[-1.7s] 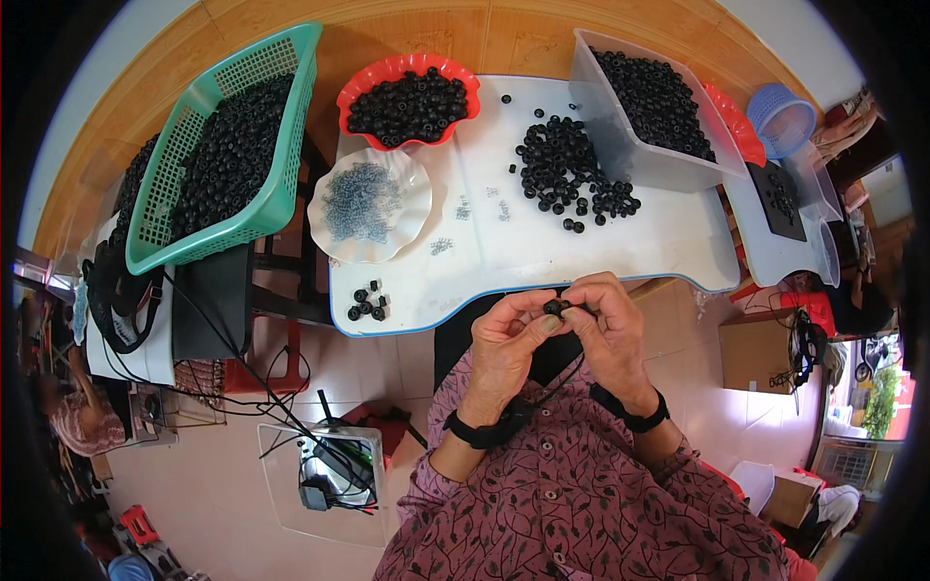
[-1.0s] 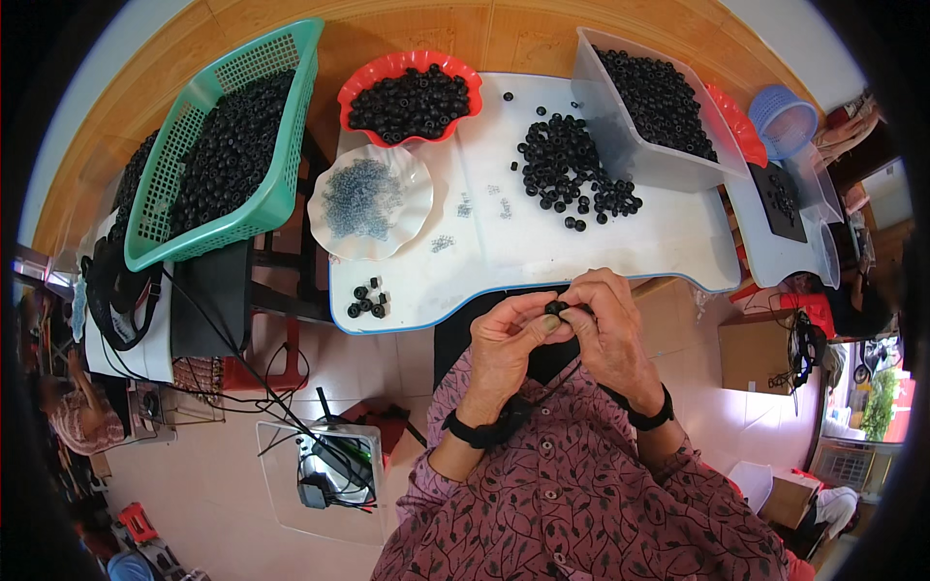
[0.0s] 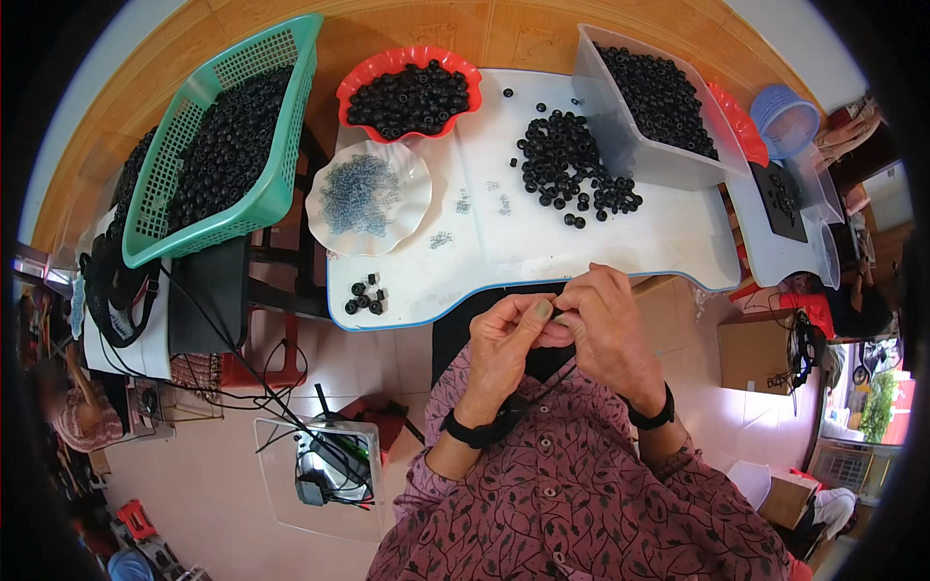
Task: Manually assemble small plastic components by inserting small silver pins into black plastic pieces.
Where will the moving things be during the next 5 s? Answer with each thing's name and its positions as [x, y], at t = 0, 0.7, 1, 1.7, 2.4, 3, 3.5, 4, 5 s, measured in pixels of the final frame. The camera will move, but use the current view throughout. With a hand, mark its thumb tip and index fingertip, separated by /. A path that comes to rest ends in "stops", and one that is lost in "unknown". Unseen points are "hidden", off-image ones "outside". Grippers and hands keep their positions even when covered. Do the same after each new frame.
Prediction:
black plastic cord lock: [555, 309] [547, 303] [544, 304] [540, 305] [536, 311] [557, 301] [552, 301] [533, 271] hidden
left hand: [547, 310]/[554, 299] [540, 307]/[549, 289] [536, 306]/[544, 291] [526, 306]/[541, 290] [523, 308]/[536, 292] [559, 318]/[555, 286] [547, 311]/[549, 282] [508, 276]/[504, 250] [483, 265]/[481, 249]
right hand: [569, 315]/[568, 303] [569, 308]/[572, 285] [535, 322]/[536, 286] [524, 333]/[540, 278] [553, 322]/[555, 284] [574, 301]/[568, 290] [570, 306]/[564, 295] [551, 271]/[548, 265] [579, 187]/[574, 184]

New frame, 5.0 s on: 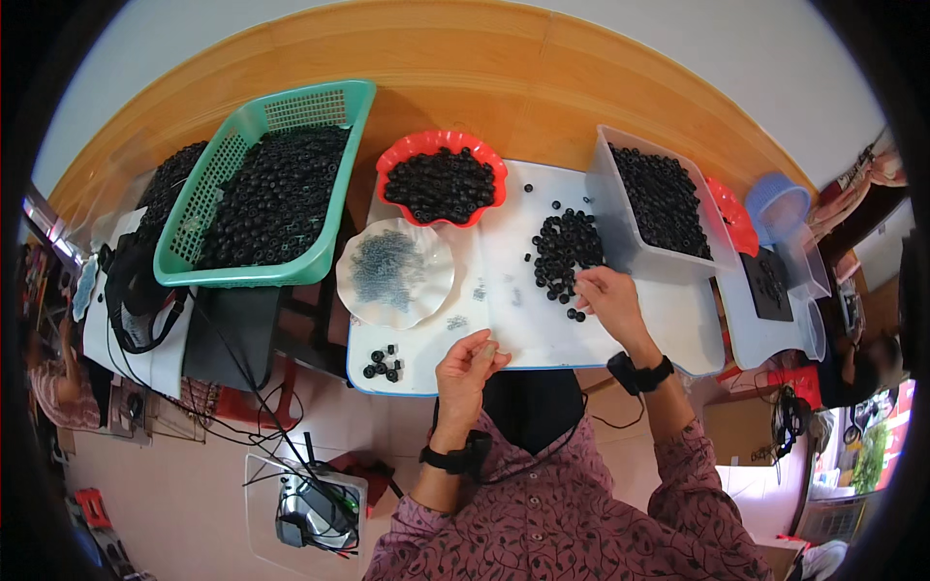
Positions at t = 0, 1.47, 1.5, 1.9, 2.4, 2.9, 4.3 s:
round black plastic housing: hidden hidden hidden [539, 328] [506, 363] [498, 357] [496, 357]
left hand: [491, 348]/[490, 333] [489, 353]/[489, 337] [489, 353]/[489, 337] [497, 354]/[497, 339] [502, 365]/[505, 346] [490, 357]/[497, 348] [488, 356]/[497, 346]
right hand: [582, 284]/[577, 280] [585, 254]/[577, 247] [586, 254]/[577, 246] [544, 331]/[543, 319] [517, 361]/[514, 349] [526, 314]/[528, 305] [528, 314]/[529, 311]

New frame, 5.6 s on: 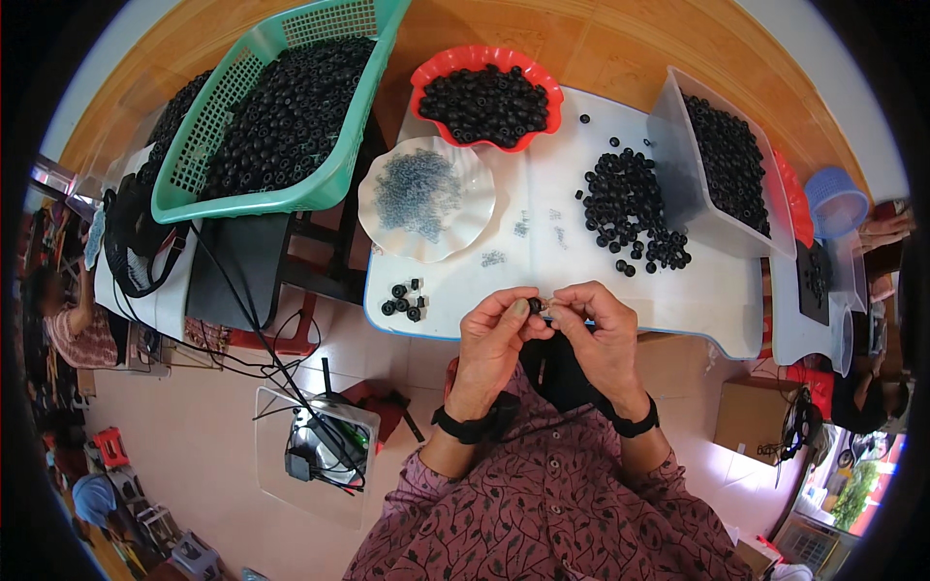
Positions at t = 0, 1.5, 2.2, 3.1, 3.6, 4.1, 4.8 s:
round black plastic housing: [533, 305] [547, 324] [529, 312] [536, 300] stops
left hand: [519, 303]/[533, 290] [529, 316]/[547, 307] [520, 309]/[532, 294] [527, 297]/[537, 286] stops
right hand: [558, 309]/[562, 300] [571, 345]/[570, 335] outside [612, 284]/[613, 276] [652, 252]/[650, 247] [656, 245]/[649, 239] [631, 234]/[631, 225]

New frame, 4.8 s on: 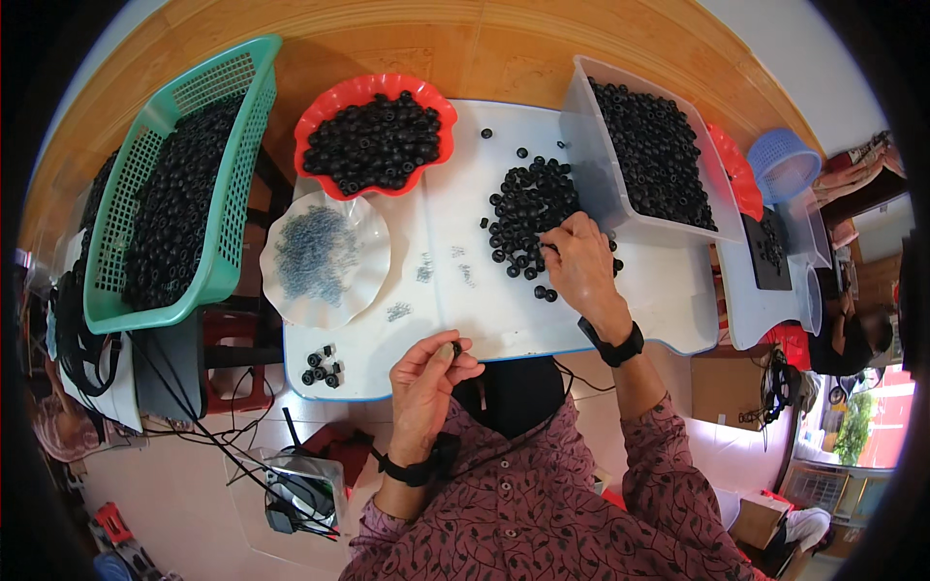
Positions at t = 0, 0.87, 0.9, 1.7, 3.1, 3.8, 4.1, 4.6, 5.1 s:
round black plastic housing: [455, 349] [457, 346] [456, 346] [452, 354] [483, 376] [486, 382] [485, 378] [480, 380] [481, 385]
small black plastic plunger: [539, 292] [509, 297] [508, 296] [508, 314] [493, 376] [494, 382] [499, 381] [499, 386] [495, 390]
left hand: [445, 349]/[457, 334] [447, 346]/[456, 332] [447, 346]/[457, 332] [439, 355]/[453, 337] [465, 375]/[484, 358] [468, 382]/[486, 366] [462, 376]/[480, 360] [465, 383]/[480, 360] [465, 387]/[478, 367]
right hand: [551, 251]/[550, 242] [523, 301]/[520, 288] [525, 301]/[521, 287] [516, 316]/[512, 305] [502, 377]/[498, 362] [500, 385]/[498, 367] [503, 382]/[502, 368] [506, 385]/[504, 372] [500, 390]/[499, 375]

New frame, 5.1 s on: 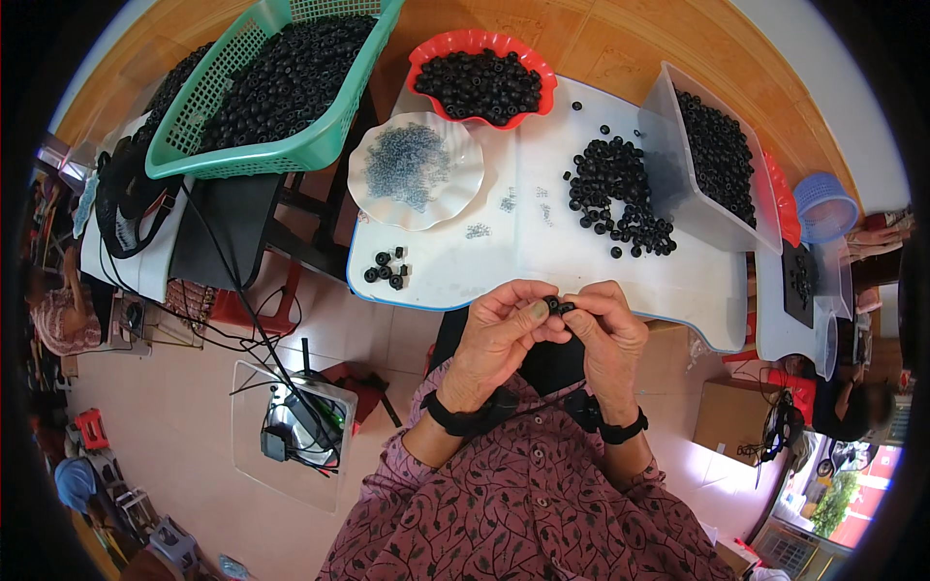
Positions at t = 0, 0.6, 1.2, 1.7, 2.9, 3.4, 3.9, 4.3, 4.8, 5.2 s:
left hand: [536, 304]/[552, 288] [540, 303]/[552, 287] [538, 303]/[549, 286] [537, 307]/[546, 291] [543, 312]/[549, 297] [542, 315]/[547, 300] [534, 311]/[543, 296] [527, 296]/[542, 288] [526, 286]/[536, 270] [491, 254]/[492, 243]
right hand: [566, 315]/[570, 298] [565, 311]/[568, 296] [565, 308]/[566, 297] [560, 310]/[568, 299] [560, 317]/[561, 309] [557, 320]/[556, 309] [534, 310]/[538, 284] [559, 295]/[544, 274] [542, 303]/[539, 287] [536, 145]/[538, 152]

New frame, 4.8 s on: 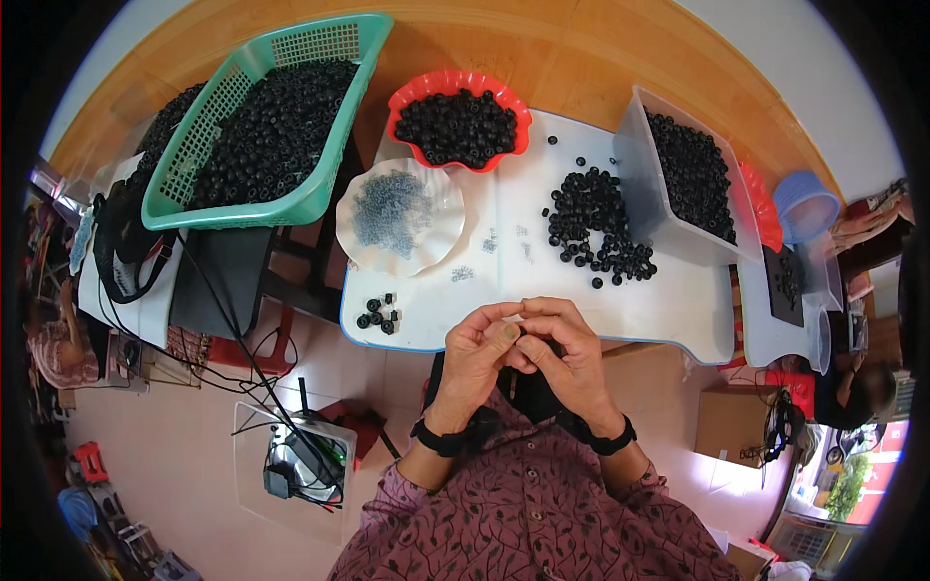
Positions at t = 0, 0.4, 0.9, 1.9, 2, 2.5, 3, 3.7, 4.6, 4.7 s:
round black plastic housing: hidden hidden hidden hidden hidden hidden hidden [548, 297] [537, 331] [539, 333]
left hand: [510, 324]/[520, 307] [476, 294]/[477, 282] [477, 298]/[477, 285] unknown
right hand: [526, 339]/[522, 325] [512, 187]/[515, 193] [577, 218]/[571, 212] [592, 259]/[588, 245] [597, 258]/[594, 245] [583, 255]/[576, 249] [576, 248]/[576, 242] [555, 303]/[550, 301] [545, 341]/[545, 321] [549, 340]/[548, 325]

